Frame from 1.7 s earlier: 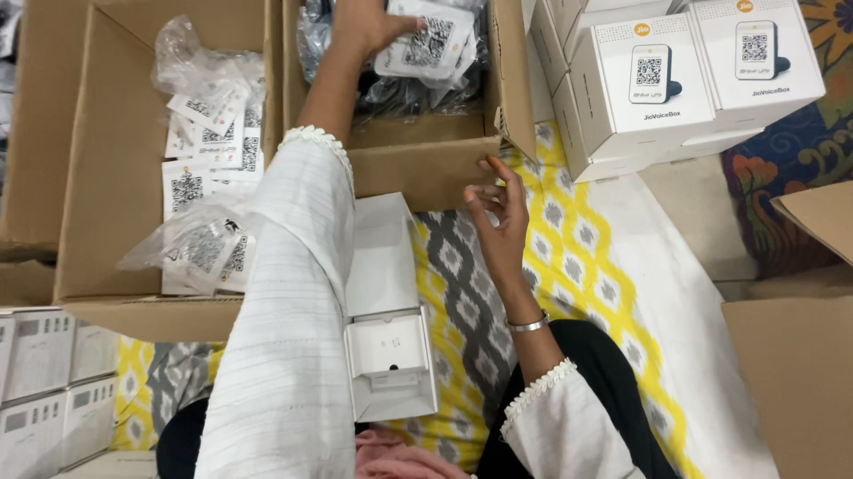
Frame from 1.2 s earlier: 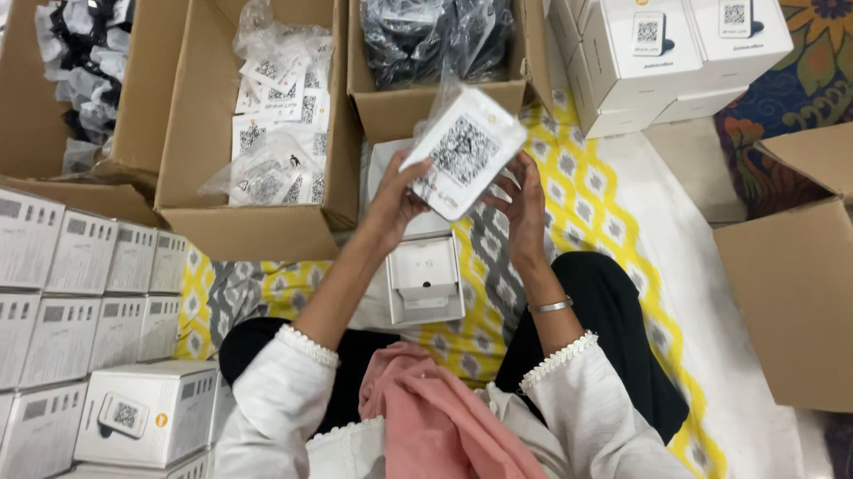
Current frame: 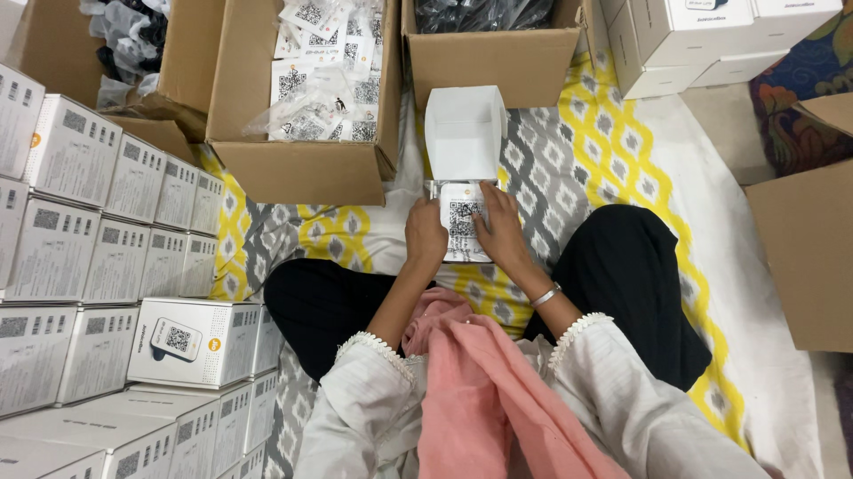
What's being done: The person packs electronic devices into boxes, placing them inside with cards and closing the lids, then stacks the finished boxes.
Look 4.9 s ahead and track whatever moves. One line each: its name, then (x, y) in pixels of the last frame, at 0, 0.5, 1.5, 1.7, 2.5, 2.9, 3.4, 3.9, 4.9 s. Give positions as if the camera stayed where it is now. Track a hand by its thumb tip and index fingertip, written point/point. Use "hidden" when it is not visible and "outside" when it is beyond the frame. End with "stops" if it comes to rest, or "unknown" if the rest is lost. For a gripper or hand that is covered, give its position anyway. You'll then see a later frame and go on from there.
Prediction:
white product box: (464, 200) (464, 200) (464, 200) (464, 200) (464, 200) (464, 200) (472, 191) (467, 187) (474, 213)
white QR code card: hidden hidden hidden hidden (351, 85) (465, 212) (467, 217) (461, 216) (471, 247)
clear plastic wrapper: (296, 110) (296, 110) (292, 98) (271, 75) stops
left hand: (432, 221)/(439, 212) (446, 212)/(445, 183) (350, 111)/(340, 82) (357, 133)/(331, 73) (322, 54)/(321, 46) (460, 169)/(455, 166) (416, 133)/(426, 142) (424, 157)/(436, 152) (421, 172)/(437, 177)
right hand: (476, 218)/(485, 184) (471, 210)/(473, 179) (356, 132)/(358, 135) (354, 146)/(370, 147) (379, 158)/(392, 107) (456, 232)/(466, 188) (466, 227)/(469, 189) (463, 216)/(462, 180) (526, 209)/(520, 204)

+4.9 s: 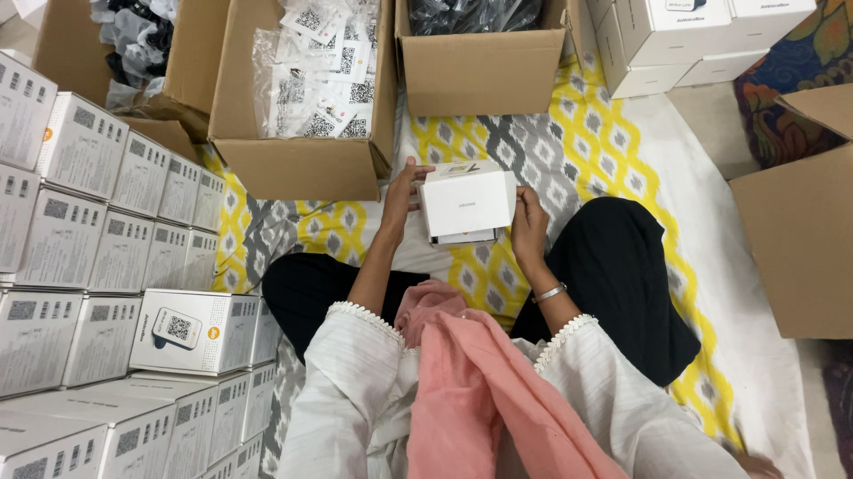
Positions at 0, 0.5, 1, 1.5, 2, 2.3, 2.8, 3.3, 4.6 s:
white product box: (468, 204) (469, 217) (473, 205) (472, 173) (465, 169) (530, 158) outside outside hidden
white product box: (195, 330) (195, 330) (195, 330) (195, 330) (195, 330) (195, 330) hidden hidden (233, 321)
left hand: (416, 164)/(432, 170) (447, 214)/(436, 199) (436, 191)/(450, 192) (443, 152)/(437, 140) (455, 176)/(421, 161) (522, 186)/(476, 138) (763, 17)/outside (755, 6)/outside (214, 256)/(194, 266)
right hand: (518, 200)/(512, 195) (489, 209)/(503, 197) (499, 188)/(496, 190) (496, 146)/(487, 141) (489, 174)/(506, 135) (539, 198)/(557, 135) (772, 23)/outside (779, 6)/outside (294, 285)/(306, 314)

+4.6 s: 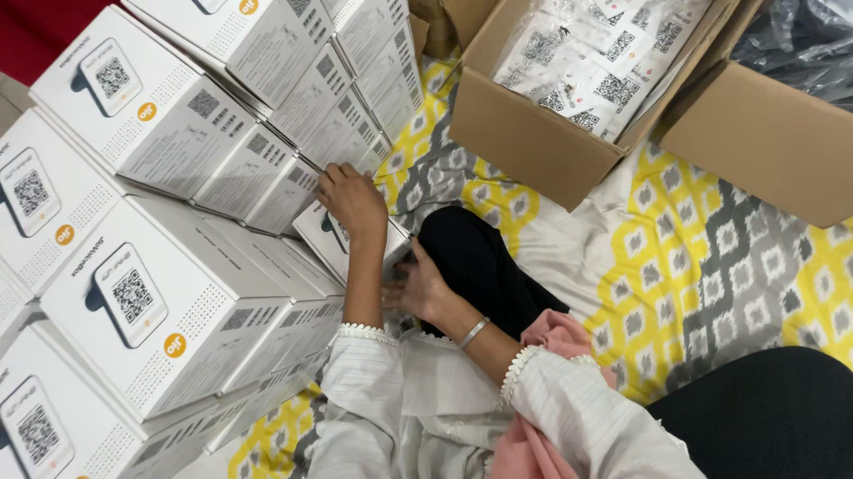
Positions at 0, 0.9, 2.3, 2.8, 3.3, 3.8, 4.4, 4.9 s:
white product box: (346, 237) (607, 252) (652, 285) (651, 287) (647, 281) (636, 298) (633, 268) (660, 258)
left hand: (369, 174)/(349, 171) (607, 289)/(622, 263) (607, 255)/(601, 222) (641, 344)/(645, 270) (615, 282)/(613, 258) (611, 234)/(618, 243) (635, 95)/(618, 99) (781, 119)/(774, 83)
right hand: (412, 242)/(398, 267) (622, 305)/(602, 298) (690, 319)/(678, 309) (663, 347)/(664, 296) (633, 316)/(644, 291) (606, 357)/(624, 331) (587, 330)/(596, 315) (622, 310)/(622, 289)

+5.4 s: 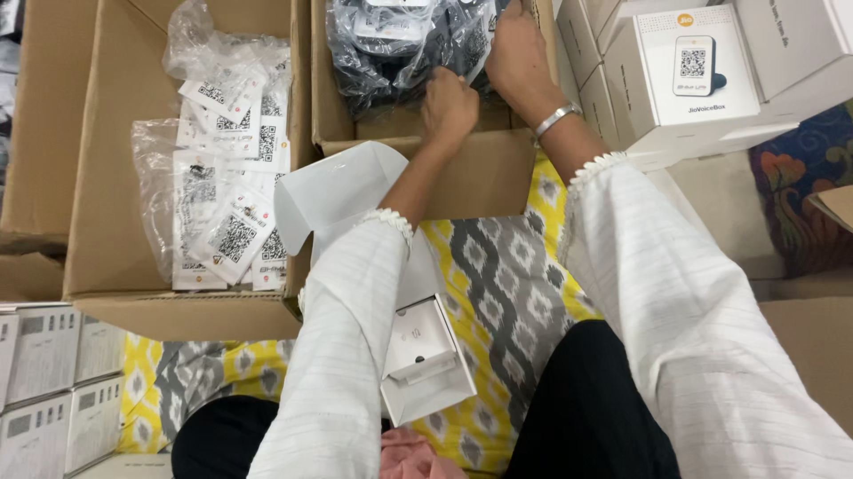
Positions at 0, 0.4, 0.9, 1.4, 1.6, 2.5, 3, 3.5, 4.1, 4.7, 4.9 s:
QR code speaker device: (475, 47) (478, 60) (502, 261) (464, 360) (473, 386) (446, 409) (440, 404) (430, 382) (419, 407) (430, 360) (434, 350)
left hand: (460, 74)/(449, 74) (456, 85)/(442, 67) (468, 231)/(452, 187) (430, 355)/(416, 308) (449, 360)/(450, 322) (419, 338)/(420, 310) (436, 345)/(442, 315) (386, 380)/(375, 341) (386, 360)/(389, 347) (439, 323)/(422, 311) (439, 314)/(419, 310)
right hand: (499, 44)/(509, 18) (487, 60)/(511, 54) (514, 300)/(525, 255) (493, 350)/(469, 320) (484, 366)/(479, 326) (443, 402)/(451, 365) (426, 419)/(440, 351) (492, 340)/(489, 320) (493, 341)/(479, 316) (460, 337)/(449, 328) (461, 334)/(449, 320)

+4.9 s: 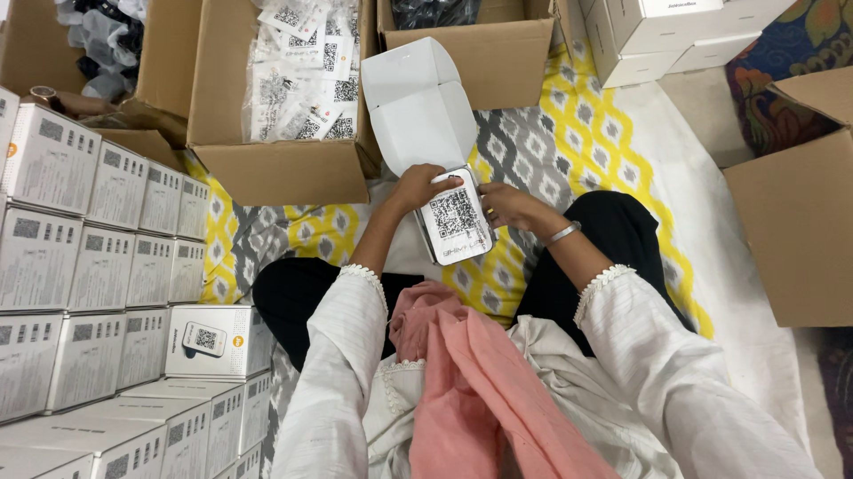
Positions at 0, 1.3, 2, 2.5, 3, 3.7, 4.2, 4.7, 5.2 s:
white QR code card: hidden hidden hidden hidden hidden hidden (351, 74) (446, 197) (454, 197)
left hand: (460, 184)/(441, 189) (427, 195)/(419, 172) (342, 112)/(351, 96) (330, 124)/(330, 94) (319, 133)/(307, 93) (301, 71)/(300, 63) (370, 111)/(361, 103) (426, 175)/(418, 165) (365, 147)/(385, 146)
right hand: (477, 206)/(466, 201) (446, 200)/(452, 167) (338, 128)/(341, 135) (333, 127)/(335, 135) (331, 126)/(335, 135) (329, 127)/(331, 134) (438, 110)/(446, 99) (433, 229)/(438, 191) (435, 235)/(433, 192)

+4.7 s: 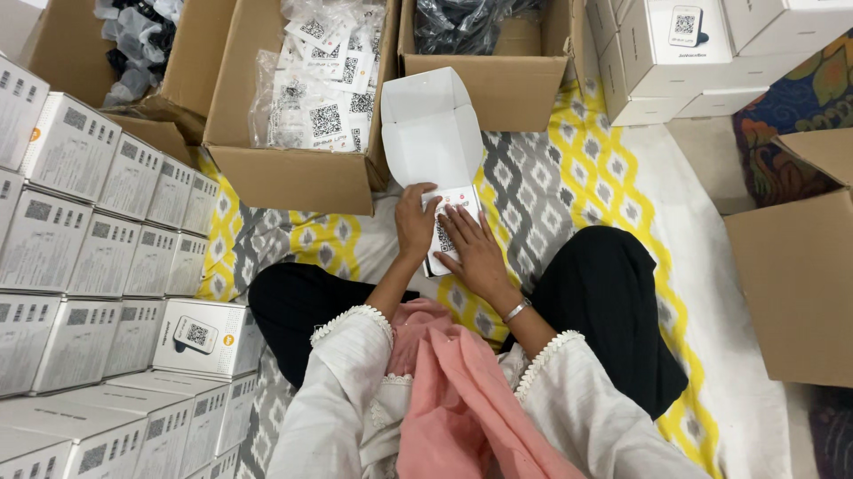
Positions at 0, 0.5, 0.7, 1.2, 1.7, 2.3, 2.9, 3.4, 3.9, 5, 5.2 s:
white product box: (444, 193) (447, 197) (446, 198) (451, 206) (457, 229) (457, 230) (456, 249) (463, 247) (459, 212) (455, 195) (455, 192)
white QR code card: (450, 230) (458, 232) (459, 234) (459, 268) (459, 268) (459, 268) hidden hidden hidden hidden hidden
left hand: (437, 198)/(430, 187) (380, 164)/(400, 164) (392, 167)/(409, 164) (395, 182)/(405, 173) (399, 195)/(415, 189) (406, 195)/(423, 197) (427, 234)/(412, 219) (425, 236)/(433, 233) (423, 165)/(437, 161) (415, 146)/(443, 165) (411, 141)/(441, 161)
right hand: (438, 251)/(446, 215) (439, 257)/(441, 216) (438, 258)/(441, 215) (488, 223)/(488, 216) (511, 209)/(498, 205) (510, 205)/(498, 225) (474, 232)/(483, 211) (474, 226)/(483, 226) (487, 166)/(483, 169) (487, 148)/(470, 156) (485, 141)/(470, 153)

